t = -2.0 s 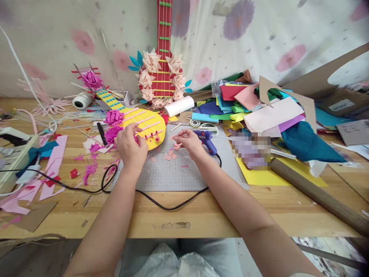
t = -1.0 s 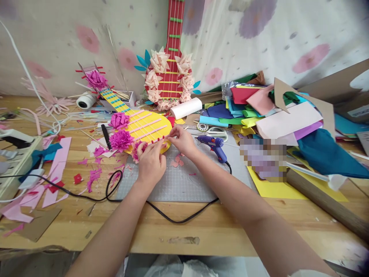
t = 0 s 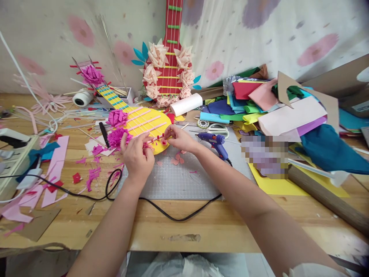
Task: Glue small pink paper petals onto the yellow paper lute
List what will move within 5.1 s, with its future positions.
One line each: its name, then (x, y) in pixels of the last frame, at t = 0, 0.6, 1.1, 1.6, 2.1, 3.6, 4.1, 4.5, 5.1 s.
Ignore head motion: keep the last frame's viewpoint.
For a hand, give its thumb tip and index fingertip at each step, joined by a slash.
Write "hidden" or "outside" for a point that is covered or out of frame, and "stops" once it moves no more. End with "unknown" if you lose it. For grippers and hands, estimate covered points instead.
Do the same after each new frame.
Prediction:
left hand: (146, 147)/(151, 134) (159, 149)/(159, 130) (158, 149)/(160, 131) (157, 149)/(158, 131) (157, 149)/(157, 131) (169, 157)/(174, 144) (175, 153)/(176, 143) (180, 155)/(180, 144) (182, 153)/(183, 155)
right hand: (167, 142)/(166, 136) (168, 143)/(165, 136) (168, 144)/(166, 136) (169, 145)/(165, 135) (170, 144)/(166, 135) (184, 156)/(180, 156) (188, 148)/(187, 146) (188, 150)/(186, 152) (183, 158)/(185, 160)

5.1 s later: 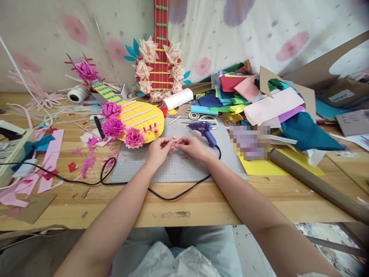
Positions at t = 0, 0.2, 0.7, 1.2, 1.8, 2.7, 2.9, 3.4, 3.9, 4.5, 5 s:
blue hot glue gun: (204, 129) (204, 129) (204, 129) (204, 129) (204, 129) (204, 129) (204, 129) (204, 129) (204, 129) (204, 128) (196, 136)
right hand: (173, 145)/(176, 148) (174, 144)/(177, 148) (174, 146)/(173, 148) (173, 145)/(174, 150) (174, 145)/(176, 150) (174, 147)/(174, 148) (175, 147)/(174, 150) (178, 148)/(177, 150) (187, 146)/(183, 143) (199, 133)/(202, 134) (190, 144)/(194, 146)

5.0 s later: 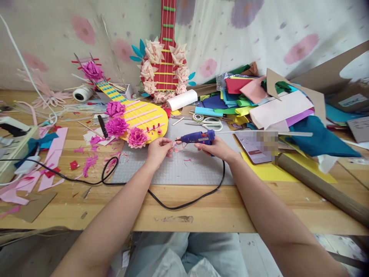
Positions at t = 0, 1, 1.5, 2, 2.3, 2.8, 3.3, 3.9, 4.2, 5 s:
blue hot glue gun: (201, 138) (200, 138) (201, 138) (202, 137) (200, 139) (211, 130) stops
small pink paper petal: (175, 142) (174, 143) (174, 142) (175, 143) (174, 143) (174, 143) (174, 140) (177, 141) (170, 137) (168, 126)
left hand: (176, 143)/(173, 142) (175, 142)/(172, 142) (176, 143)/(173, 143) (177, 143)/(173, 143) (176, 143)/(173, 143) (175, 142)/(173, 142) (177, 139)/(170, 140) (171, 141)/(170, 138) (168, 141)/(167, 136) (130, 126)/(121, 119)
right hand: (194, 145)/(199, 148) (193, 146)/(198, 147) (194, 145)/(198, 147) (194, 145)/(198, 146) (194, 146)/(198, 147) (201, 135)/(204, 143) (202, 131)/(209, 132) (180, 141)/(185, 141) (169, 137)/(170, 137) (170, 135)/(168, 129)

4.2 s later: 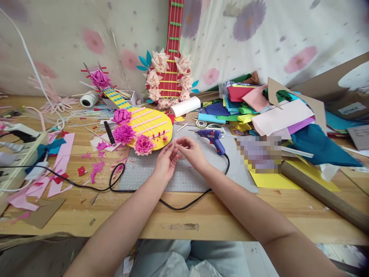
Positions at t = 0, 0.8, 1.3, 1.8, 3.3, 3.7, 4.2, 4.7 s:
small pink paper petal: (175, 144) (173, 132) (170, 131) (168, 131) (167, 135) hidden hidden hidden
small pink paper petal: hidden hidden hidden hidden hidden hidden (180, 150) (187, 152)
left hand: (173, 147)/(172, 143) (138, 135)/(130, 128) (131, 136)/(122, 128) (131, 136)/(123, 128) (133, 136)/(126, 128) (171, 150)/(174, 140) (175, 153)/(180, 141) (186, 156)/(187, 148)
right hand: (174, 144)/(176, 144) (175, 142)/(173, 136) (170, 141)/(168, 134) (168, 140)/(168, 134) (166, 142)/(168, 132) (178, 137)/(182, 129) (197, 149)/(194, 145) (190, 155)/(191, 149)

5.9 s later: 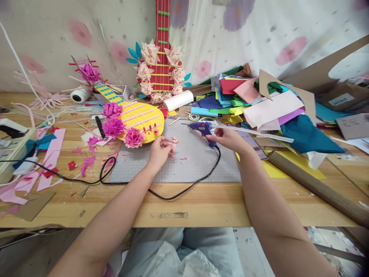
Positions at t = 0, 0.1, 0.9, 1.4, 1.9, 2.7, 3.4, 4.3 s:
blue hot glue gun: (205, 129) (205, 130) (197, 137) (195, 138) (196, 138) (208, 128) (203, 130) (205, 132)
small pink paper petal: (173, 144) (173, 144) (171, 143) (171, 143) (171, 144) (171, 140) (143, 125) (150, 129)
left hand: (175, 144)/(170, 141) (174, 143)/(169, 140) (170, 143)/(163, 140) (170, 143)/(163, 141) (171, 143)/(163, 141) (170, 140)/(163, 140) (142, 126)/(137, 122) (149, 130)/(148, 127)
right hand: (206, 136)/(215, 136) (200, 137)/(206, 133) (189, 145)/(197, 148) (189, 146)/(196, 148) (189, 145)/(196, 147) (200, 131)/(202, 135) (198, 140)/(206, 137) (156, 134)/(158, 123)

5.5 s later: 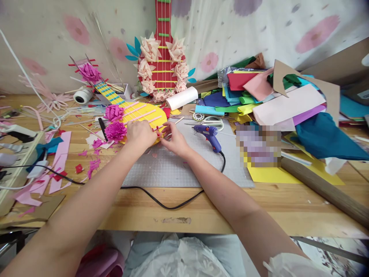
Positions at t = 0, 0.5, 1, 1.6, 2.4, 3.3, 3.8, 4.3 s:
small pink paper petal: (159, 134) hidden hidden hidden hidden hidden hidden (151, 136)
right hand: (160, 139)/(161, 126) (159, 142)/(159, 126) (158, 139)/(159, 123) (161, 139)/(159, 124) (161, 138)/(159, 123) (161, 138)/(159, 123) (169, 136)/(166, 126) (181, 149)/(180, 146)

